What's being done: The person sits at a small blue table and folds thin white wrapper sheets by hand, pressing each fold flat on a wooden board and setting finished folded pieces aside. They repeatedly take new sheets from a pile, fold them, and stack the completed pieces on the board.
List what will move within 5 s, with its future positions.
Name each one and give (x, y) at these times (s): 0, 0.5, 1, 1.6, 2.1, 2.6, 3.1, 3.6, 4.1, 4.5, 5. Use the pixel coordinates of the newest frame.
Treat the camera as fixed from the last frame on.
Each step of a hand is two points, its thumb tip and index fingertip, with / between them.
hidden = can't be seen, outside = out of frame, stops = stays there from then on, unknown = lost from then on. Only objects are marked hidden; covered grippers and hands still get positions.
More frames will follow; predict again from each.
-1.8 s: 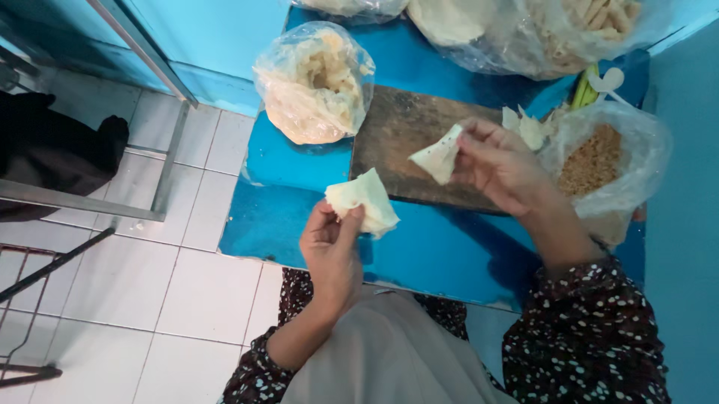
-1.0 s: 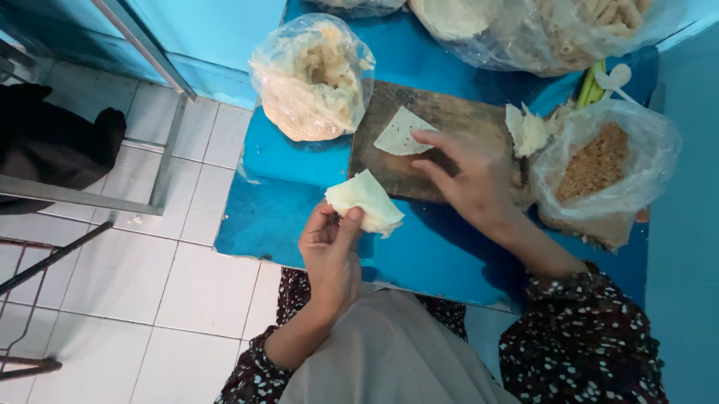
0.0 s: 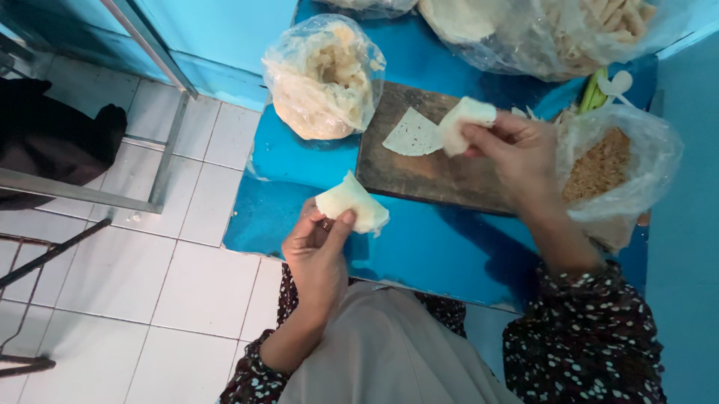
stack of white wrapper sheets: (353, 205) (367, 209) (382, 211) (352, 205) (353, 200) (349, 198) (346, 199) (305, 186) (298, 189) stops
thin white wrapper sheet: (463, 123) (405, 147) (411, 151) (410, 150) (403, 137) (406, 131) stops
thin white wrapper sheet: hidden hidden (388, 196) (364, 199) (360, 196) (368, 209) (385, 220) (460, 207) (445, 207) (433, 203) (415, 177)
left hand: (349, 216)/(344, 205) (363, 219)/(356, 205) (376, 224)/(376, 209) (340, 208)/(337, 186) (341, 204)/(337, 180) (336, 200)/(335, 177) (332, 203)/(327, 184) (352, 197)/(326, 163) (430, 227)/(406, 176) (397, 201)/(395, 159) (384, 163)/(402, 123)
right hand: (463, 134)/(461, 123) (421, 175)/(409, 147) (402, 214)/(399, 203) (411, 124)/(419, 111) (409, 109)/(413, 88) (405, 103)/(408, 69) (403, 217)/(405, 208) (460, 189)/(451, 176) (437, 208)/(423, 162) (450, 184)/(442, 128) (416, 171)/(416, 134)

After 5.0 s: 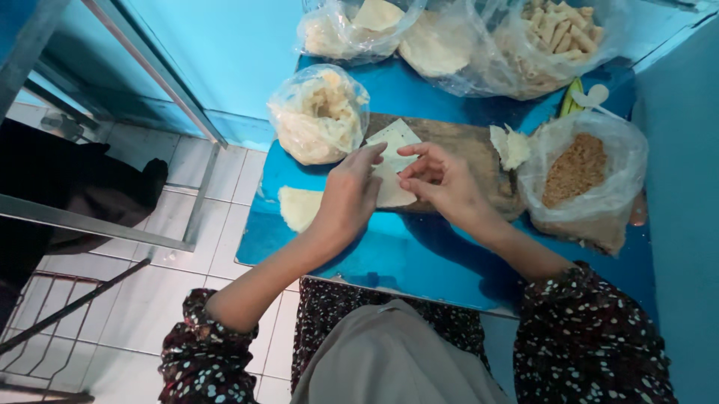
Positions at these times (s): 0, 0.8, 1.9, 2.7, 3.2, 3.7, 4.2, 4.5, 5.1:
left hand: (373, 180)/(384, 144) (392, 194)/(388, 179) (385, 188)/(382, 178) (381, 177)/(386, 163) (375, 172)/(382, 154) (375, 171)/(383, 153) (379, 176)/(385, 157) (382, 182)/(387, 155) (377, 174)/(383, 157)
right hand: (404, 187)/(402, 154) (381, 117)/(342, 104) (428, 137)/(395, 123) (425, 137)/(397, 114) (431, 168)/(400, 160) (420, 176)/(390, 161) (405, 104)/(367, 99) (389, 114)/(370, 113) (442, 122)/(390, 109)

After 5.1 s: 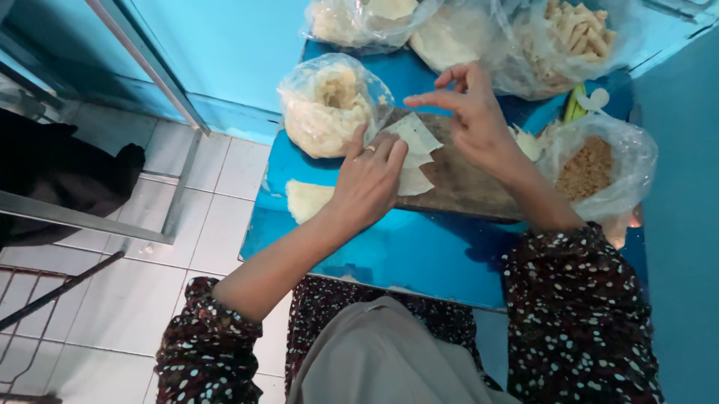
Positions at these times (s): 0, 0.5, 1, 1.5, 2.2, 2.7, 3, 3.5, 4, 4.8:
thin white wrapper sheet: (413, 180) (413, 180) (413, 180) (413, 180) (413, 180) (413, 180) (413, 180) (386, 178) (394, 178) (404, 178)
left hand: (388, 170)/(397, 152) (392, 174)/(399, 150) (386, 167)/(395, 149) (387, 169)/(396, 146) (384, 166)/(395, 151) (381, 173)/(378, 158) (371, 176)/(359, 164) (374, 182)/(362, 167) (369, 178)/(362, 167) (365, 180)/(366, 173)
right hand: (459, 119)/(408, 103) (356, 90)/(352, 82) (451, 137)/(418, 139) (427, 172)/(401, 152) (593, 172)/(613, 147) (556, 204)/(570, 182) (563, 173)/(587, 150) (394, 181)/(398, 169) (419, 185)/(417, 163) (433, 189)/(424, 174)

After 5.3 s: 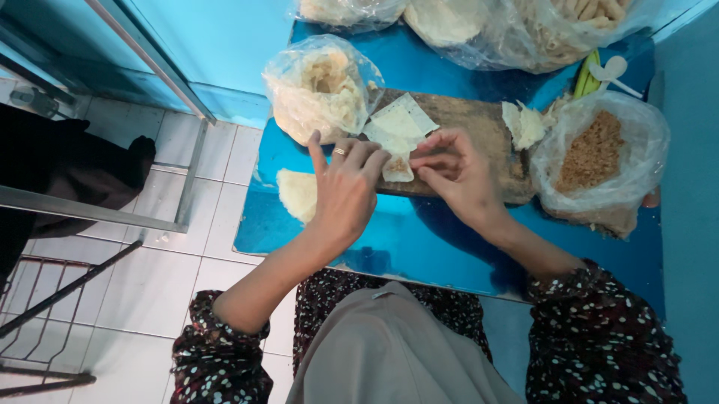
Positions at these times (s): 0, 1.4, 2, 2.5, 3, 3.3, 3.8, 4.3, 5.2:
thin white wrapper sheet: (397, 166) (395, 158) (393, 155) (396, 151) (396, 145) stops
left hand: (370, 168)/(383, 154) (382, 172)/(377, 165) (382, 169)/(369, 168) (384, 158)/(380, 158) (386, 151)/(385, 147) (386, 150)/(384, 147) (385, 146)/(376, 145) (383, 137)/(404, 111) (386, 147)/(380, 147)
right hand: (422, 170)/(429, 145) (400, 179)/(407, 164) (400, 172)/(404, 161) (401, 156)/(406, 147) (403, 153)/(409, 146) (405, 149)/(409, 135) (401, 141)/(409, 133) (407, 134)/(415, 127) (405, 148)/(405, 136)

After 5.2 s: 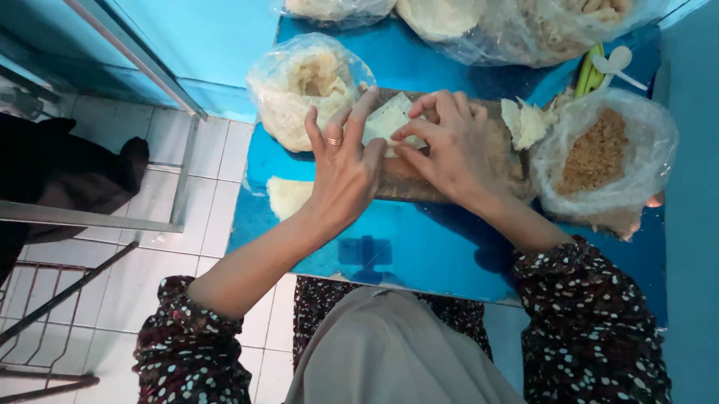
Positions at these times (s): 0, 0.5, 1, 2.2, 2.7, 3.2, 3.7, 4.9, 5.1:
thin white wrapper sheet: (383, 127) (383, 127) (412, 142) (437, 183) (400, 188) (413, 195) (421, 193) (408, 185) (408, 184)
thin white wrapper sheet: (391, 150) (457, 73) hidden hidden hidden hidden hidden hidden hidden
left hand: (379, 152)/(373, 152) (376, 153)/(384, 139) (390, 175)/(399, 159) (401, 185)/(398, 181) (385, 180)/(371, 168) (378, 169)/(367, 165) (377, 173)/(374, 161) (392, 174)/(396, 162) (395, 174)/(394, 165)
right hand: (400, 152)/(400, 140) (464, 89)/(467, 76) outside (589, 145)/(626, 125) (405, 168)/(413, 151) (422, 171)/(420, 149) (434, 173)/(436, 143) (421, 171)/(432, 141) (418, 176)/(418, 163)

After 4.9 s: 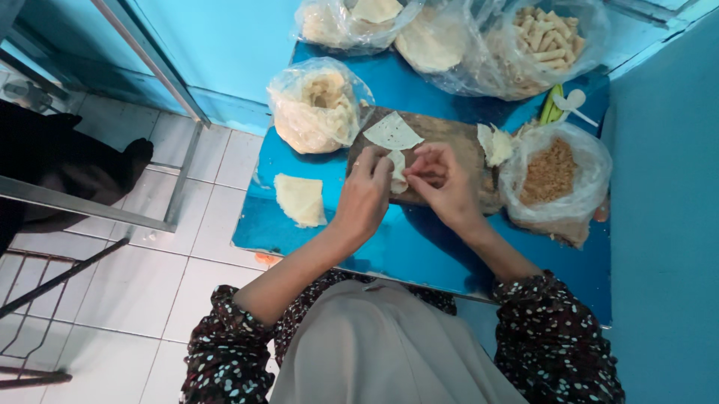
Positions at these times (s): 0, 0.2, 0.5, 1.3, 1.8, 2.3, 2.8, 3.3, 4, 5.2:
thin white wrapper sheet with holes: (393, 132) (393, 132) (393, 132) (393, 132) (393, 132) (393, 132) (393, 132) (393, 132) (398, 130) (398, 113)
thin white wrapper sheet: (397, 173) (395, 172) (395, 172) (395, 164) (393, 170) (393, 166) (389, 162) (390, 160) hidden hidden
left hand: (383, 178)/(388, 167) (386, 178)/(385, 170) (369, 194)/(372, 179) (385, 177)/(383, 164) (385, 177)/(388, 161) (385, 177)/(387, 160) (368, 153)/(379, 127) (373, 147)/(376, 128) (385, 154)/(381, 152) (390, 119)/(384, 117)
right hand: (408, 179)/(418, 153) (405, 182)/(406, 170) (405, 190)/(403, 177) (397, 182)/(400, 172) (397, 184)/(401, 178) (399, 180)/(400, 172) (396, 158)/(402, 153) (399, 164)/(402, 152) (623, 42)/outside (523, 192)/(541, 169)

